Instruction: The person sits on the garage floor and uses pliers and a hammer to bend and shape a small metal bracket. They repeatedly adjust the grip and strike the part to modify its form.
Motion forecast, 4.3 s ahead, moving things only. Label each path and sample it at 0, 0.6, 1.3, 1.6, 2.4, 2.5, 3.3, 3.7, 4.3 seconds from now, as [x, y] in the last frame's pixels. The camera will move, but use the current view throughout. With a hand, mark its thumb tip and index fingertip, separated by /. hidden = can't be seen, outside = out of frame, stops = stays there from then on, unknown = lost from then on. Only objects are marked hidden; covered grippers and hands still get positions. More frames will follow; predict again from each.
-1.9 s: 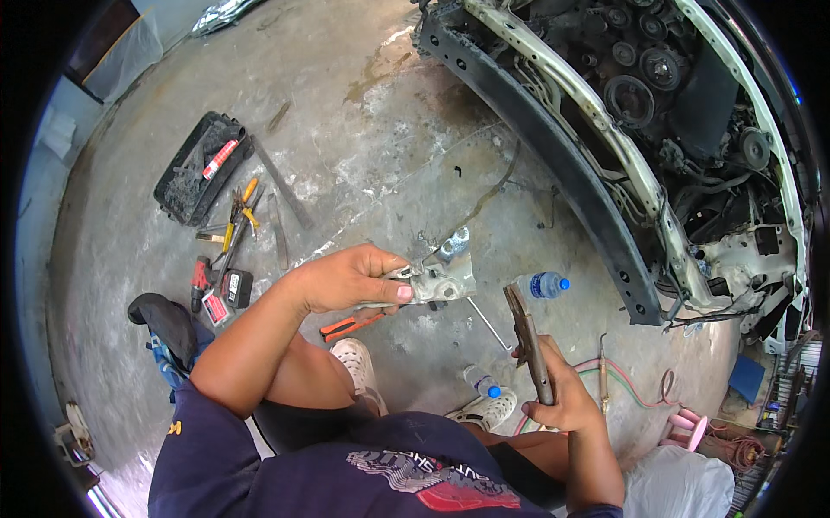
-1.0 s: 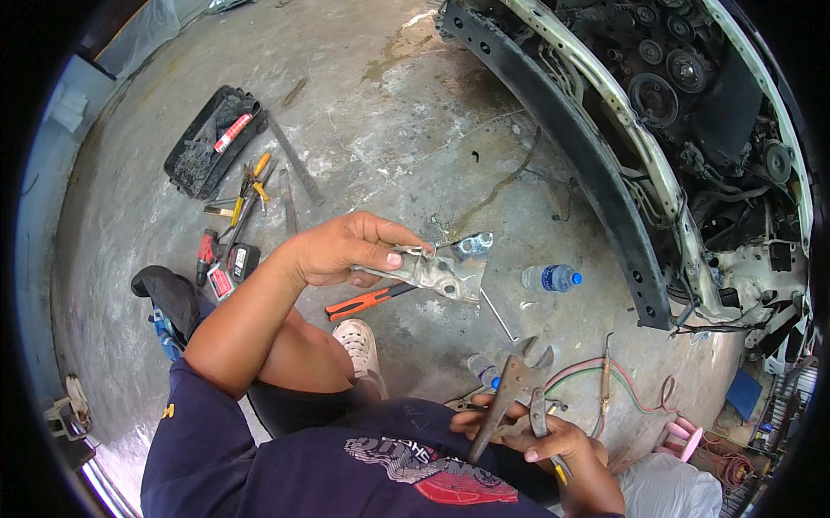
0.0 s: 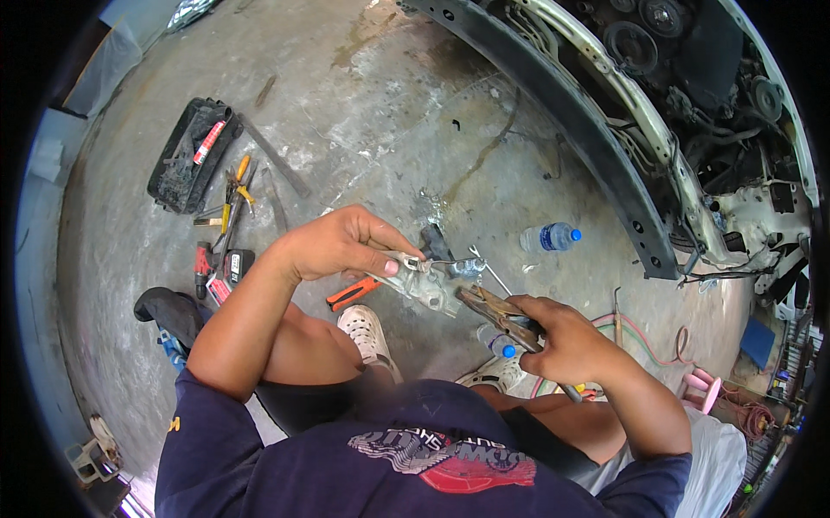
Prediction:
small silver metal bracket: [419, 284] [421, 281] [430, 286] [422, 277] [420, 285] [420, 286] [421, 235] [435, 199] [405, 140]
rusty locking pliers: [506, 321] [497, 318] [488, 326] [485, 312] [474, 331] [473, 329] [445, 301] [431, 273] [402, 227]
left hand: [397, 274]/[417, 258] [403, 275]/[419, 259] [437, 285]/[402, 278] [431, 274]/[396, 274] [432, 279]/[392, 271] [433, 281]/[394, 275] [394, 226]/[378, 197] [410, 272]/[380, 244] [429, 252]/[406, 245]
right hand: [527, 355]/[512, 302] [523, 349]/[504, 299] [514, 360]/[503, 316] [510, 345]/[495, 295] [495, 365]/[483, 328] [490, 359]/[480, 322] [438, 322]/[444, 316] [415, 288]/[419, 281] [384, 270]/[408, 238]

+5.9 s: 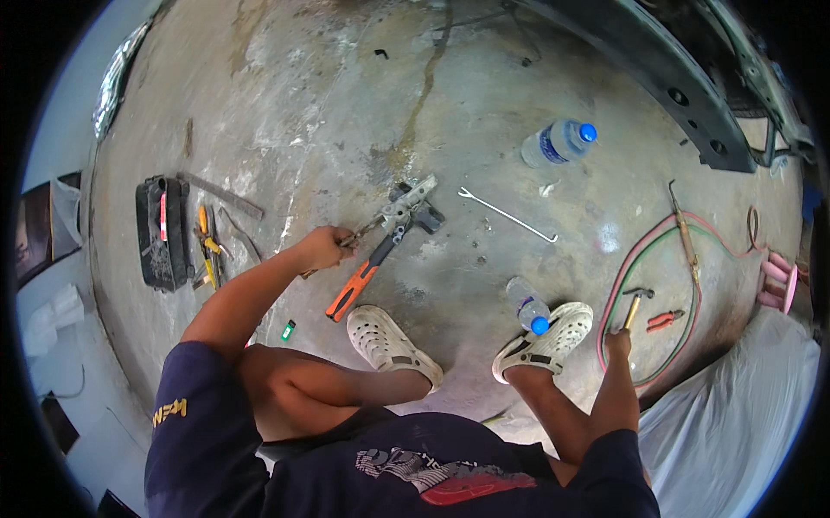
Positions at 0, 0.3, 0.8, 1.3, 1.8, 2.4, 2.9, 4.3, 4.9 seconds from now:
small silver metal bracket: [410, 199] [417, 201] [420, 199] [413, 202] [419, 196] [419, 204] [415, 179] [413, 187] [405, 189]
rusty locking pliers: [353, 238] [363, 233] [370, 226] [371, 228] [378, 227] [384, 235] [386, 213] [381, 219] [381, 225]
wooden-handled claw hammer: [632, 312] [636, 316] [644, 304] [460, 211] [463, 205] [449, 207] [457, 128] [482, 172] [448, 195]
left hand: [353, 259]/[353, 252] [358, 252]/[357, 247] [369, 243]/[352, 244] [370, 248]/[351, 257] [377, 249]/[360, 260] [390, 257]/[372, 270] [380, 236]/[376, 244] [379, 251]/[367, 259] [376, 251]/[371, 252]
right hand: [604, 335]/[621, 330] [618, 330]/[633, 332] [634, 326]/[631, 328] [484, 247]/[486, 233] [455, 238]/[465, 227] [460, 228]/[471, 225] [448, 181]/[456, 181] [482, 204]/[494, 210] [460, 228]/[474, 227]

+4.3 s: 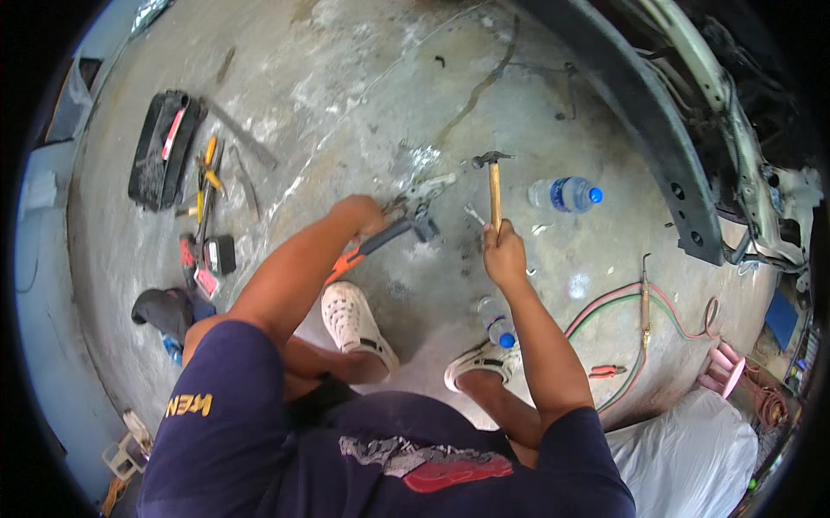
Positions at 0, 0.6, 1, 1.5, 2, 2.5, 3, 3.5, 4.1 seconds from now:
small silver metal bracket: [427, 190] [420, 189] [417, 187] [419, 188] [418, 189] [418, 190] [426, 225] [423, 196] [412, 197]
rusty locking pliers: [388, 208] [388, 214] [382, 218] [387, 219] [384, 225] [383, 225] [375, 245] [393, 231] [385, 234]
wooden-handled claw hammer: [495, 197] [463, 207] [481, 169] [453, 173] [457, 182] [460, 203] [481, 186] [458, 192] [521, 100]
left hand: [377, 237]/[363, 241] [377, 236]/[369, 236] [375, 239]/[362, 252] [382, 240]/[368, 244] [383, 245]/[369, 258] [380, 244]/[364, 245] [361, 259]/[357, 246] [384, 249]/[378, 240] [383, 255]/[374, 245]
right hand: [485, 224]/[492, 233] [462, 239]/[473, 241] [468, 220]/[476, 216] [458, 218]/[470, 212] [461, 215]/[472, 215] [465, 231]/[476, 230] [484, 216]/[493, 221] [463, 226]/[473, 228] [472, 187]/[475, 183]

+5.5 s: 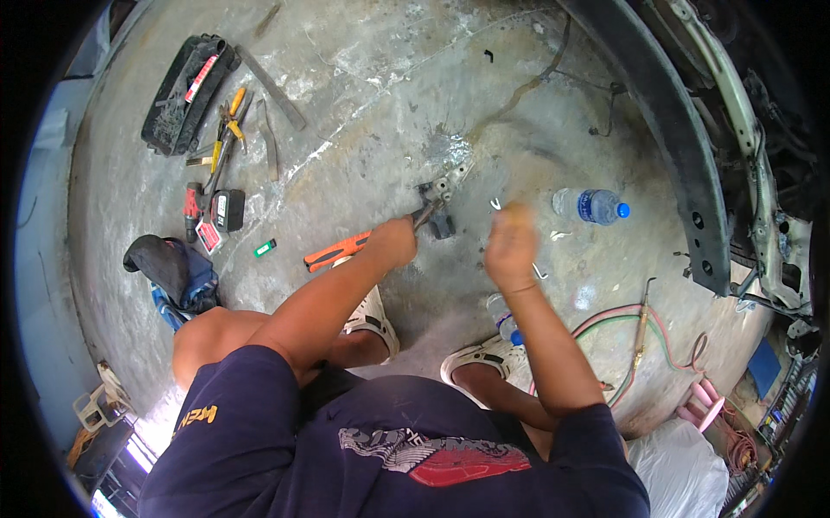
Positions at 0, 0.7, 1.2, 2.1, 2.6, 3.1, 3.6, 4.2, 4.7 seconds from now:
small silver metal bracket: [449, 181] [442, 187] [431, 185] [424, 192] [441, 191] stops
rusty locking pliers: [420, 216] [409, 226] [403, 237] [401, 241] [392, 213] [380, 211] [383, 213] [395, 214] [398, 212]
wooden-handled claw hammer: [517, 211] [473, 191] [501, 132] [457, 187] [463, 197] [449, 220] [458, 211] [468, 220] [568, 177]
left hand: [410, 240]/[401, 230] [403, 247]/[395, 232] [409, 255]/[398, 244] [404, 260]/[393, 250] [375, 234]/[376, 221] [368, 228]/[371, 217] [385, 229]/[367, 222] [392, 229]/[375, 224] [394, 231]/[373, 223]
right hand: [506, 214]/[508, 214] [473, 226]/[483, 227] [486, 196]/[496, 193] [468, 229]/[479, 228] [469, 235]/[481, 234] [453, 252]/[465, 254] [457, 248]/[468, 246] [464, 252]/[472, 254] [518, 209]/[519, 212]

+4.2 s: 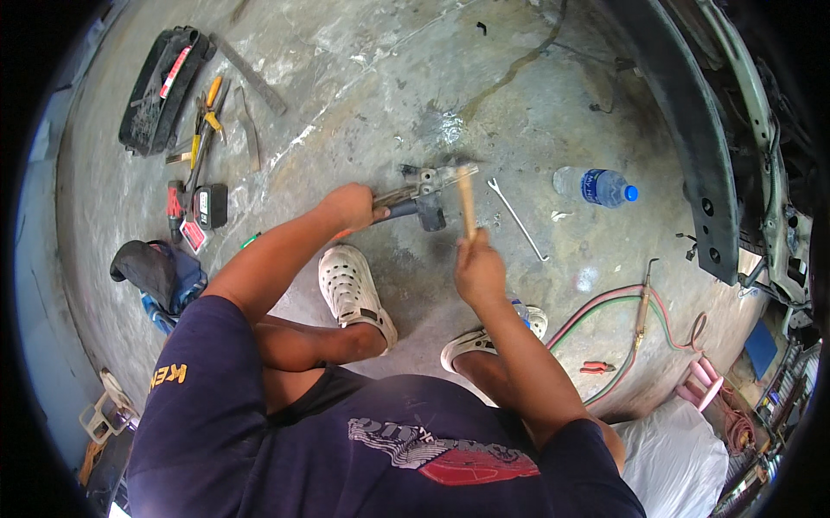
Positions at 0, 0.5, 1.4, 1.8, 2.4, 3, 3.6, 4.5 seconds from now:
small silver metal bracket: [440, 176] [437, 176] [438, 189] [432, 145] [424, 144] [438, 146] [441, 163] [433, 152]
rusty locking pliers: [388, 198] [391, 196] [382, 206] [379, 165] [379, 177] [391, 176] stops
wooden-handled claw hammer: [467, 203] [578, 159] [524, 130] [535, 123] [577, 126] [504, 172] [466, 172] [464, 161]
left hand: [386, 214]/[367, 209] [387, 216]/[365, 208] [386, 226]/[363, 220] [379, 182]/[362, 170] [388, 189]/[366, 187] [389, 190]/[370, 187] [395, 198]/[375, 193] [396, 199]/[377, 196]
right hand: [464, 238]/[472, 238] [524, 193]/[524, 196] [513, 167]/[514, 178] [515, 168]/[520, 180] [488, 166]/[497, 161] [489, 179]/[497, 177] [468, 205]/[479, 206] [465, 190]/[475, 190]

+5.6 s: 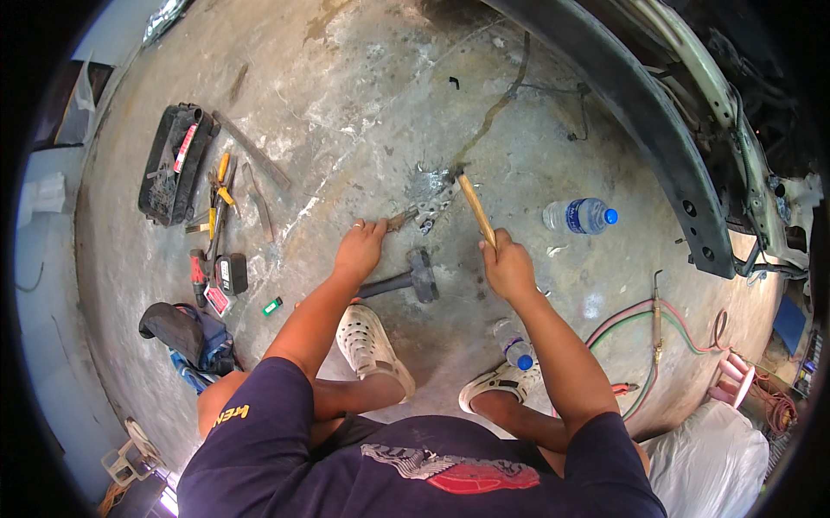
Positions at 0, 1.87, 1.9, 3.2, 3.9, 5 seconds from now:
small silver metal bracket: [436, 205] [425, 194] [425, 194] [439, 196] [439, 196] [397, 180]
rusty locking pliers: [393, 224] [393, 231] [394, 230] [390, 243] [390, 243] [361, 268]
wooden-handled claw hammer: [476, 210] [466, 171] [471, 160] [499, 240] [499, 258] [499, 258]
left hand: [378, 240]/[378, 224] [397, 244]/[386, 239] [396, 244]/[386, 238] [359, 248]/[350, 234] [299, 273]/[295, 257] [374, 266]/[370, 249]
right hand: [484, 243]/[495, 244] [472, 215]/[480, 214] [474, 209]/[481, 208] [523, 263]/[515, 237] [601, 352]/[596, 332] [606, 361]/[603, 361]

